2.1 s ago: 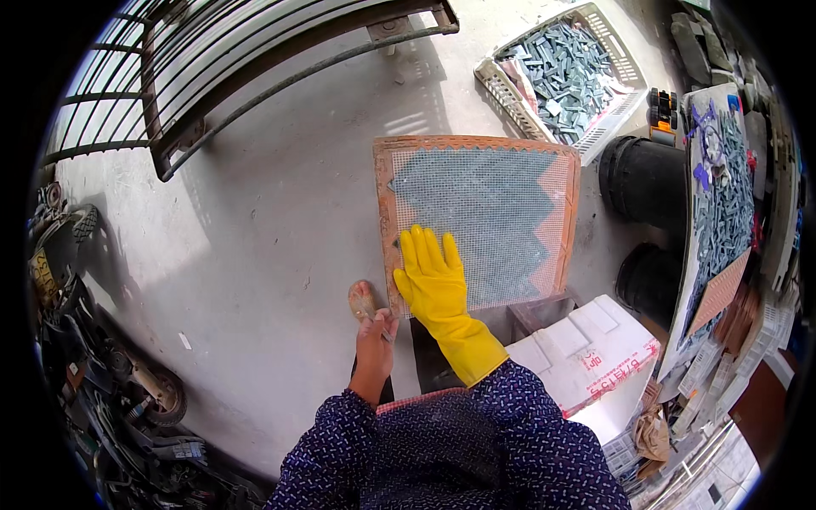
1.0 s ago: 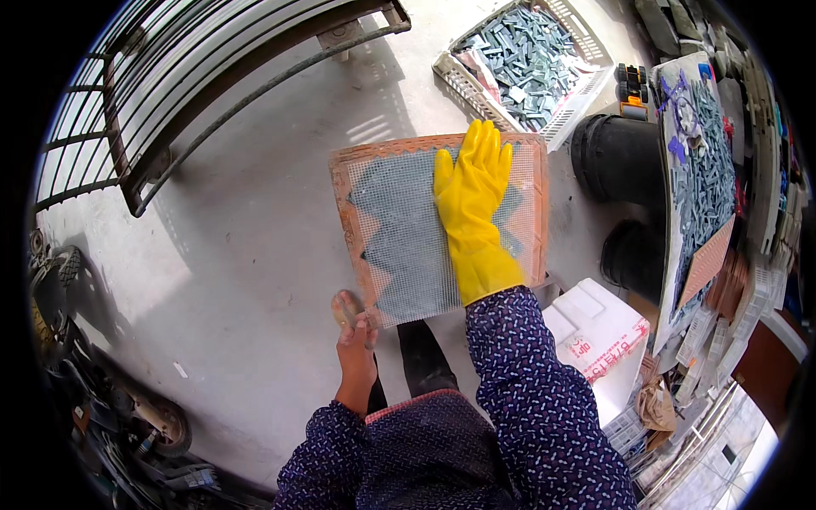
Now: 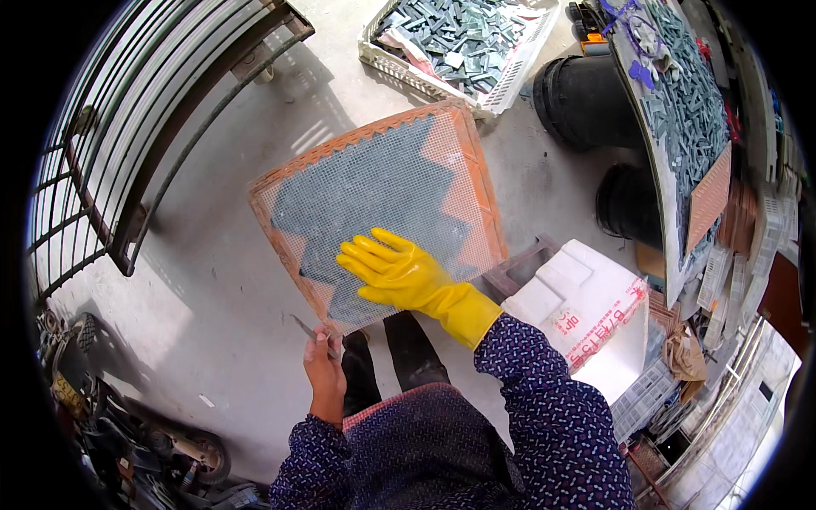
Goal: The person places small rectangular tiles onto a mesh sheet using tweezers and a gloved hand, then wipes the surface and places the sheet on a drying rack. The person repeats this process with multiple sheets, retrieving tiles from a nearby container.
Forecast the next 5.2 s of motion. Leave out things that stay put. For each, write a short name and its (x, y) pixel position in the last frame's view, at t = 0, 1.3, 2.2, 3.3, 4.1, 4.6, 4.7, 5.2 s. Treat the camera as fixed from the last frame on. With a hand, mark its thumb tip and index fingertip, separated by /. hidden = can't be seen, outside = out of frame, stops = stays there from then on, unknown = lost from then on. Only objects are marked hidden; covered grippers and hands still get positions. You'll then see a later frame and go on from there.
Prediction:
right hand: (366, 291)/(347, 260) (428, 292)/(446, 261) (463, 278)/(454, 274) (350, 301)/(350, 258) (300, 242)/(296, 190) (354, 263)/(355, 213) (306, 264)/(291, 214) (353, 281)/(368, 238)

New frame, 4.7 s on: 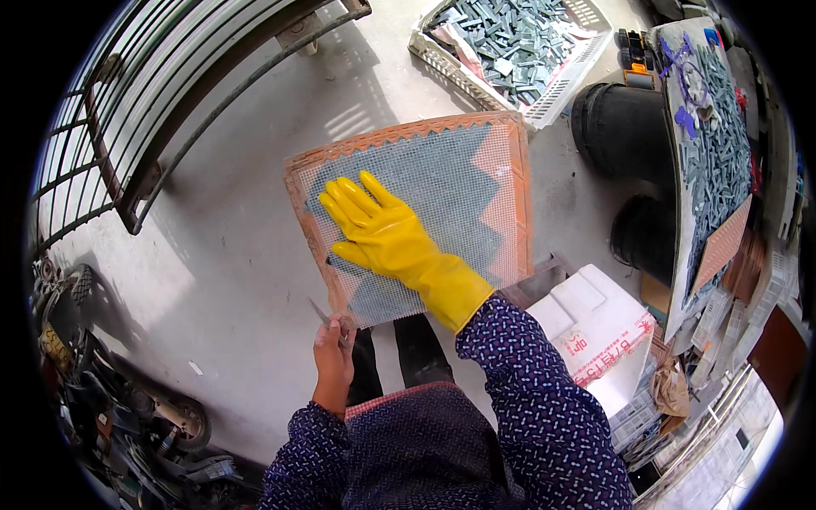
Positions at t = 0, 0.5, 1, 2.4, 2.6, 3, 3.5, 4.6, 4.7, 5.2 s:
orange tile tray with mesh-covered mosaic: (412, 213) (412, 213) (412, 213) (414, 233) (453, 242) (296, 343) hidden hidden hidden hidden
metal tweezers: (323, 316) (336, 317) (295, 303) hidden hidden hidden hidden hidden hidden hidden
left hand: (334, 322)/(339, 315) (340, 321)/(348, 312) (313, 307)/(322, 300) (320, 248)/(335, 234) (378, 260)/(390, 244) (202, 432)/(205, 393) unknown
right hand: (338, 251)/(330, 198) (381, 274)/(404, 234) (399, 245)/(415, 208) (471, 378)/(463, 360) (532, 361)/(522, 343) (637, 338)/(625, 308) (672, 483)/(676, 415) outside outside outside

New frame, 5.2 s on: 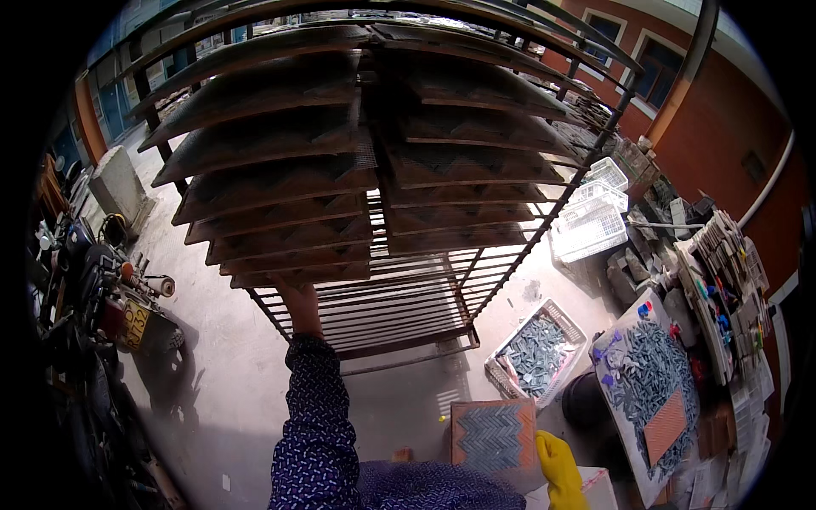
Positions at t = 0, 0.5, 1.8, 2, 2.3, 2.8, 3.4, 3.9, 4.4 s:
orange tile tray with mesh-covered mosaic: (301, 273) (320, 265) hidden hidden hidden hidden hidden hidden hidden
metal tweezers: hidden hidden (561, 495) (551, 508) outside outside outside outside outside
left hand: (291, 274)/(281, 266) (322, 265)/(320, 262) (571, 489)/(559, 497) (554, 506)/outside outside/(530, 509) outside outside outside outside
right hand: (538, 442)/(536, 437) (541, 496)/(542, 489) outside outside outside outside outside outside outside

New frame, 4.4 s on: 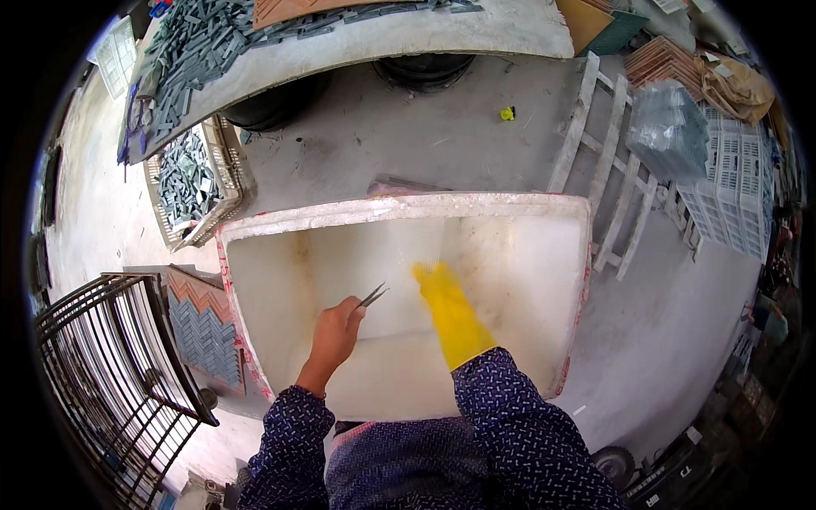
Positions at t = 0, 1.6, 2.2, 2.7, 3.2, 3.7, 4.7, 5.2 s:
metal tweezers: (372, 297) (269, 459) (277, 443) (275, 438) (270, 433) (273, 430) (274, 421) (284, 434)
white mesh sheet: (414, 261) (208, 342) (233, 328) (233, 327) (236, 326) (219, 331) (208, 335) (214, 330)
left hand: (363, 311)/(359, 313) (273, 468)/(280, 468) (277, 452)/(286, 453) (275, 448)/(284, 450) (270, 443)/(278, 444) (273, 439)/(281, 441) (275, 433)/(282, 434) (284, 443)/(292, 446)
right hand: (416, 265)/(423, 271) (172, 328)/(175, 330) (204, 306)/(205, 310) (202, 304)/(205, 310) (206, 304)/(209, 308) (185, 317)/(200, 314) (186, 328)/(171, 309) (194, 331)/(176, 315)

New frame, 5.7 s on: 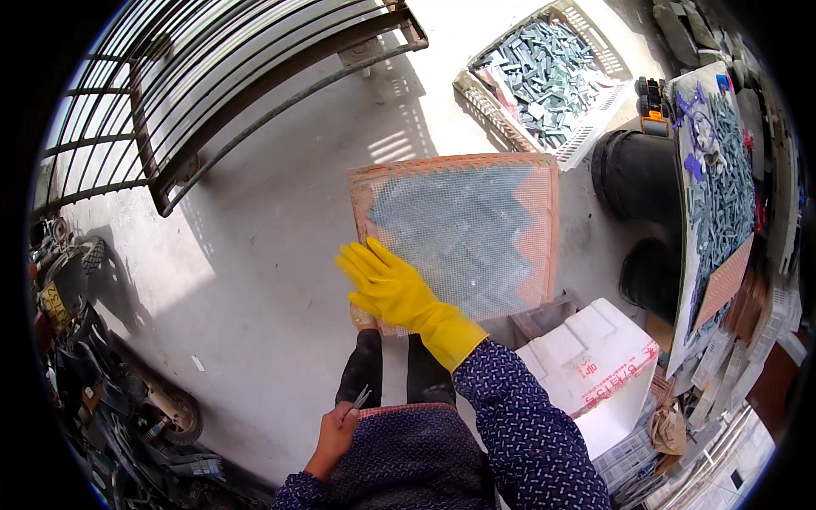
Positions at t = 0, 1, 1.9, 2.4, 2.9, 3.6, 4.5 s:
metal tweezers: (361, 399) (324, 393) (349, 391) (361, 386) (373, 387) (360, 388) (358, 390)
left hand: (353, 410)/(355, 415) (321, 402)/(321, 411) (344, 401)/(346, 412) (361, 397)/(362, 408) (367, 399)/(369, 409) (354, 399)/(354, 409) (356, 400)/(357, 410)
right hand: (363, 289)/(356, 255) (481, 273)/(509, 251) (479, 186)/(517, 164) (469, 203)/(501, 176) (460, 255)/(493, 225) (467, 236)/(506, 211) (461, 293)/(499, 272)

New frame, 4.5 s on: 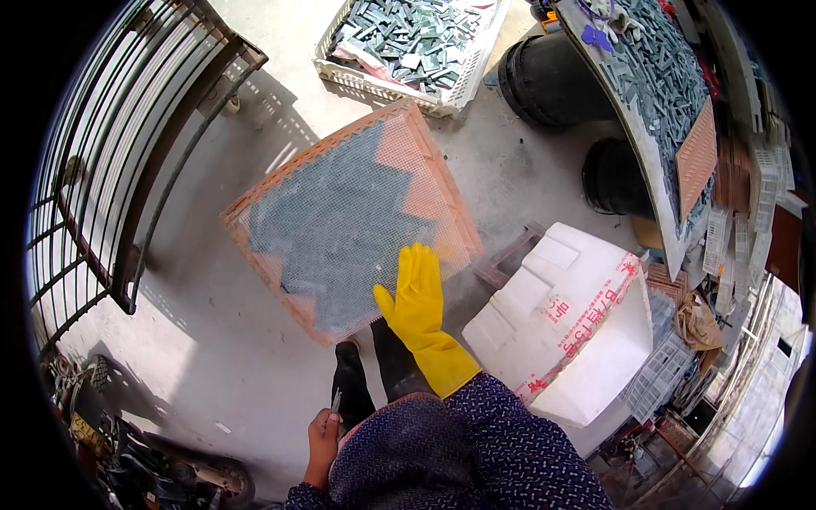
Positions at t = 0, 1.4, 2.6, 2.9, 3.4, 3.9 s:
metal tweezers: (335, 403) (347, 400) (329, 403) (321, 405) (323, 405) (306, 350)
left hand: (336, 414)/(342, 423) (345, 413)/(351, 421) (327, 416)/(335, 422) (321, 417)/(328, 421) (324, 417)/(332, 423) (317, 352)/(322, 345)
right hand: (387, 278)/(416, 242) (305, 297)/(292, 265) (278, 271)/(269, 236) (276, 259)/(270, 225) (340, 283)/(344, 247) (354, 271)/(357, 235)

